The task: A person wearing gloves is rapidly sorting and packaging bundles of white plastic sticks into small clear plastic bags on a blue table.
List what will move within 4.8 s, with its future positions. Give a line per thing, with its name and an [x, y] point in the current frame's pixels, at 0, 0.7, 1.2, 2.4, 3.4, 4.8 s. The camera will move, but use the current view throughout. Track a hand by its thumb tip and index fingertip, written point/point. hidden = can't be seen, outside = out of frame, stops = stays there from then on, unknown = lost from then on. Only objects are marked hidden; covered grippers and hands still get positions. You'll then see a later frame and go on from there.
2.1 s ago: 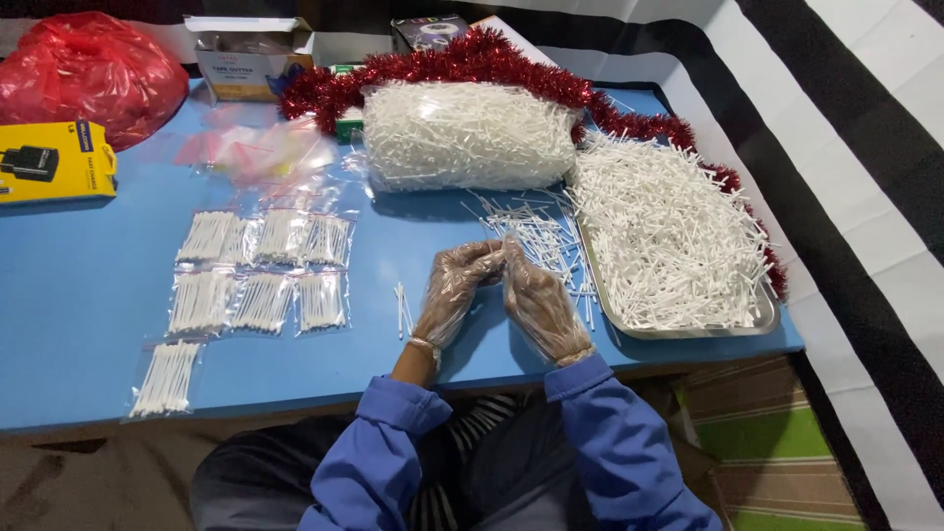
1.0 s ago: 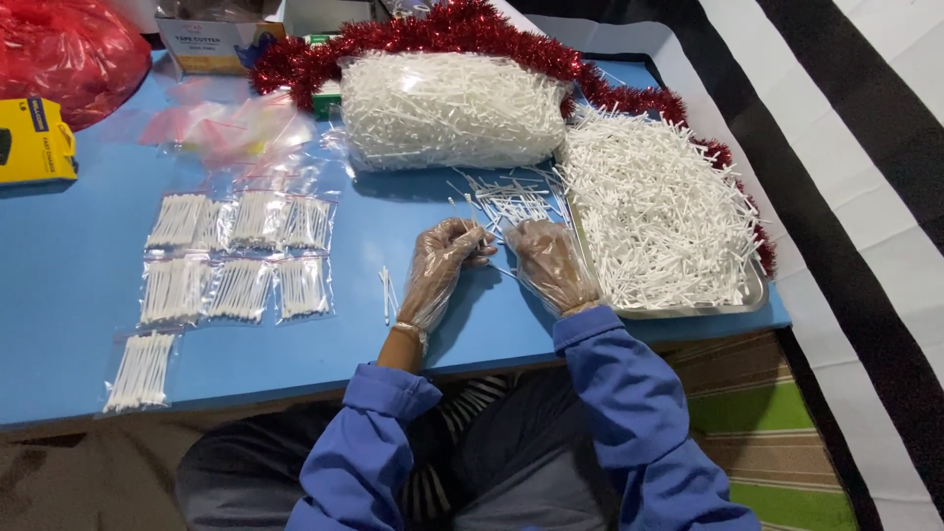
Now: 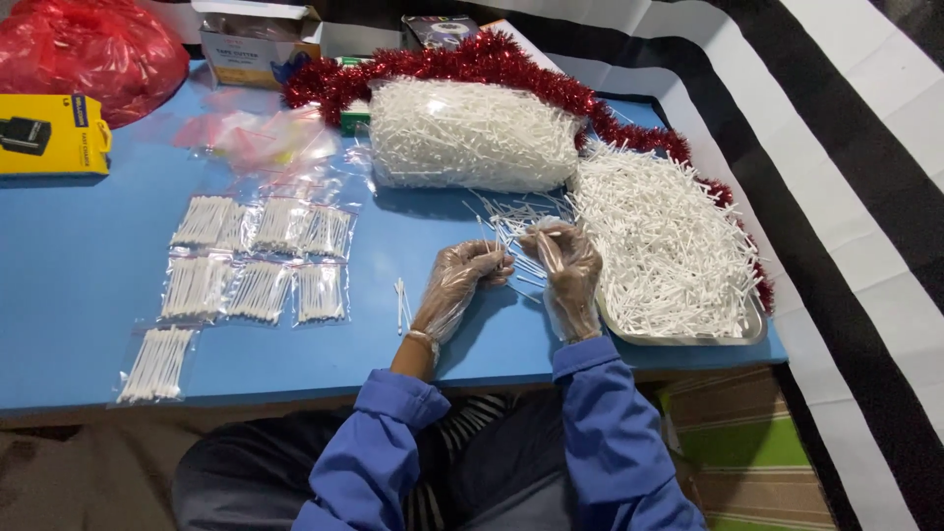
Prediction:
first bunch of white cotton swabs: [500, 254] [503, 261] [501, 260] [502, 260] [499, 249] [470, 274]
left hand: [500, 251]/[501, 251] [502, 253]/[501, 250] [502, 252]/[500, 255] [500, 249]/[503, 254] [496, 246]/[495, 238] [481, 285]/[478, 289]
right hand: [535, 234]/[537, 231] [510, 261]/[507, 262] [498, 272]/[496, 266] [541, 237]/[543, 236] [513, 262]/[512, 263] [456, 267]/[479, 281]

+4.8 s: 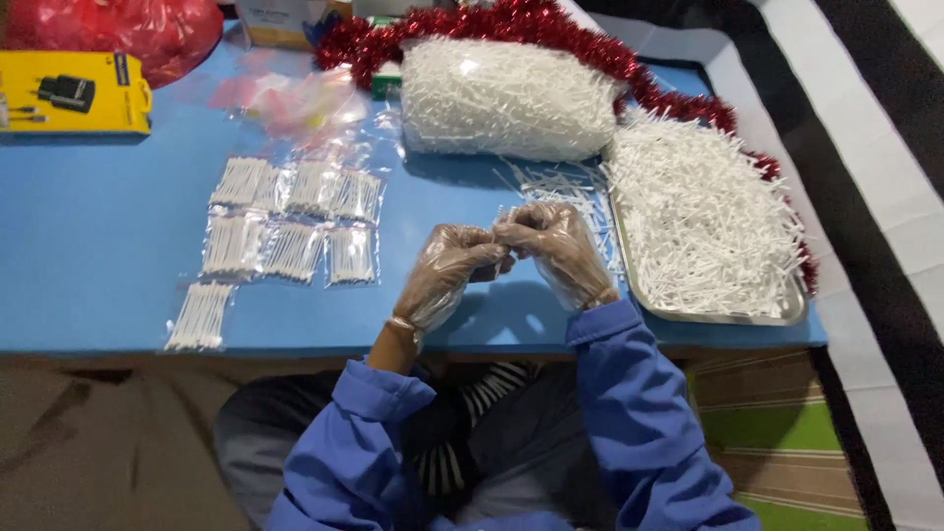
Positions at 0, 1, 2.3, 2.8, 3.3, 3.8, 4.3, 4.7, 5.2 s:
first bunch of white cotton swabs: [500, 239] [440, 272] hidden [430, 265] stops
second bunch of white cotton swabs: hidden hidden hidden hidden hidden [567, 212] [563, 217] [546, 213] [537, 205]
left hand: [512, 250]/[508, 255] [432, 285]/[425, 262] [483, 288]/[476, 261] [543, 235]/[538, 231] [558, 223]/[550, 228] [567, 218]/[561, 207] [565, 217]/[565, 213] [550, 198]/[546, 196] [535, 192]/[531, 192]
right hand: [488, 230]/[510, 246] [444, 260]/[449, 268] [556, 238]/[565, 224] [581, 216]/[584, 224] [582, 215]/[584, 229] [576, 220]/[575, 213] [552, 230]/[555, 229] [547, 236]/[549, 231] [560, 230]/[552, 228]

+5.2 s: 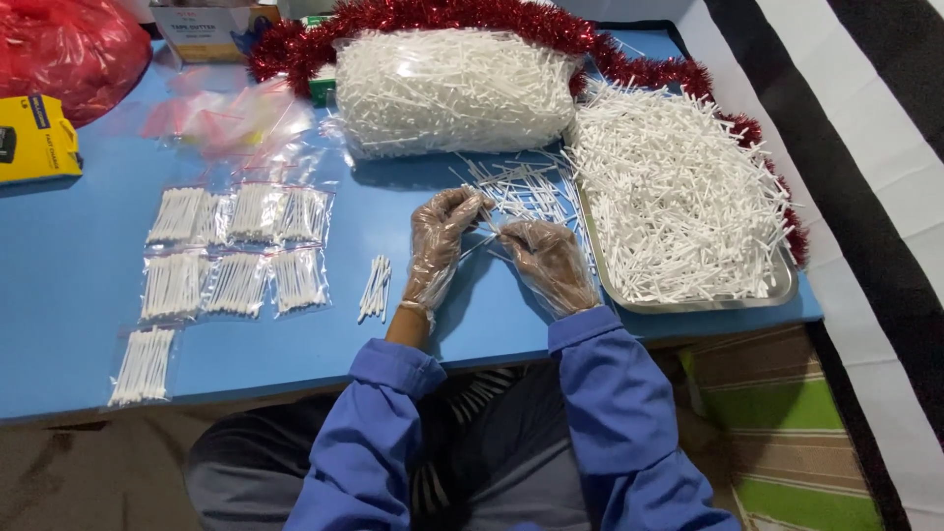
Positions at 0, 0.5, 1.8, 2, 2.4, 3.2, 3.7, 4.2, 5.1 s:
second bunch of white cotton swabs: [484, 211] [475, 200] [492, 205] [464, 193] [454, 193] [502, 220] [504, 219] [490, 226] [422, 291]
left hand: [479, 198]/[477, 197] [479, 199]/[467, 192] [495, 210]/[486, 198] [466, 195]/[460, 190] [449, 191]/[445, 195] [506, 233]/[507, 217] [507, 238]/[501, 211] [498, 238]/[483, 165] [399, 341]/[398, 319]
right hand: [509, 236]/[501, 235] [514, 225]/[506, 227] [503, 229]/[496, 229] [507, 226]/[503, 223] [500, 232]/[500, 230] [514, 215]/[520, 181] [506, 220]/[505, 207] [496, 227]/[492, 218] [413, 291]/[418, 294]

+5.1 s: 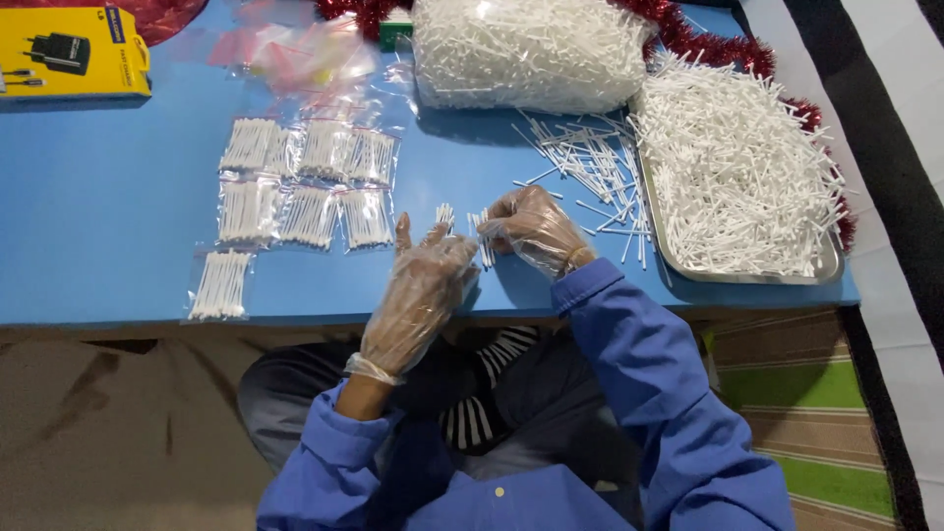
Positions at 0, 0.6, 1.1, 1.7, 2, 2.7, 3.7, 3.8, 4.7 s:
left hand: [479, 273]/[478, 254] [470, 282]/[484, 258] [471, 275]/[482, 249] [566, 195]/[570, 182] [555, 182]/[554, 174] [564, 175]/[574, 169] [580, 150]/[576, 145] [582, 154]/[578, 147] [586, 164]/[582, 155]
right hand: [487, 231]/[490, 235] [489, 244]/[487, 238] [511, 230]/[508, 228] [611, 167]/[607, 165] [590, 170]/[602, 151] [612, 156]/[610, 154] [587, 163]/[575, 161] stops

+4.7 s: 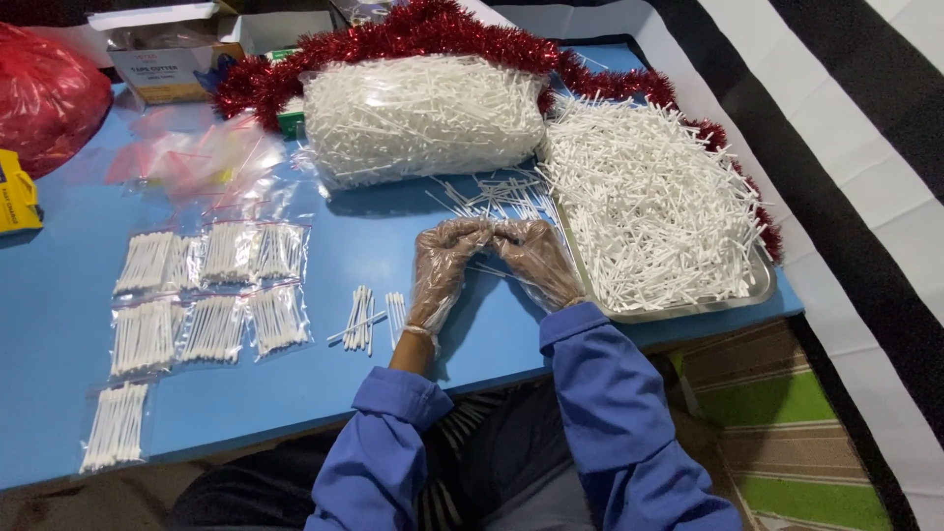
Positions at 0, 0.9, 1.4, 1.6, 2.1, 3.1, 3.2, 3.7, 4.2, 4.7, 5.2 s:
third bunch of white cotton swabs: [491, 227] [477, 232] [473, 225] [477, 224] [475, 217] [435, 258] [433, 262] [442, 276] [461, 272] [449, 274] [462, 266]
left hand: [487, 232]/[484, 223] [473, 231]/[475, 223] [480, 232]/[483, 221] [480, 233]/[484, 220] [476, 224]/[470, 212] [437, 250]/[423, 226] [435, 256]/[422, 231] [447, 266]/[430, 245] [454, 262]/[452, 260] [439, 256]/[438, 254] [420, 243]/[421, 251]
right hand: [490, 232]/[479, 236] [486, 235]/[470, 226] [489, 249]/[473, 215] [496, 238]/[469, 208] [479, 240]/[485, 219] [439, 273]/[444, 275] [439, 278]/[442, 282] [447, 295]/[448, 294] [453, 277]/[459, 282] [453, 271]/[455, 279] [468, 263]/[468, 268]

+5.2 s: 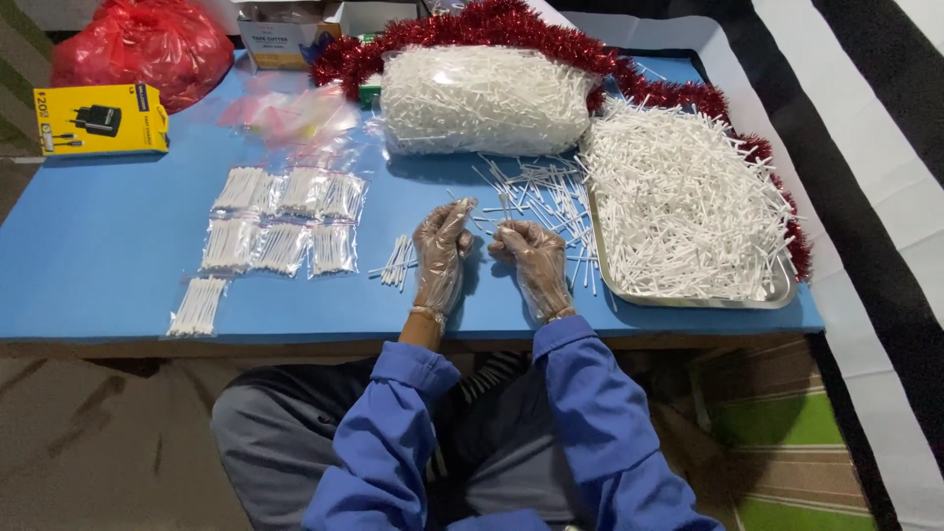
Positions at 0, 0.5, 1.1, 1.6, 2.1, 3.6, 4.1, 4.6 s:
third bunch of white cotton swabs: [500, 232] [524, 215] [515, 216] [494, 217] [492, 212] [492, 217] [484, 200] [451, 271]
left hand: [468, 204]/[467, 211] [504, 214]/[507, 211] [498, 212]/[492, 213] [497, 216]/[494, 218] [493, 215]/[488, 212] [493, 219]/[490, 216] [480, 203]/[482, 186] [411, 268]/[405, 258]
right hand: [506, 229]/[504, 234] [529, 223]/[523, 220] [511, 220]/[503, 228] [495, 229]/[488, 236] [486, 236]/[486, 237] [487, 242]/[490, 245] [478, 221]/[482, 238] [452, 291]/[450, 304]

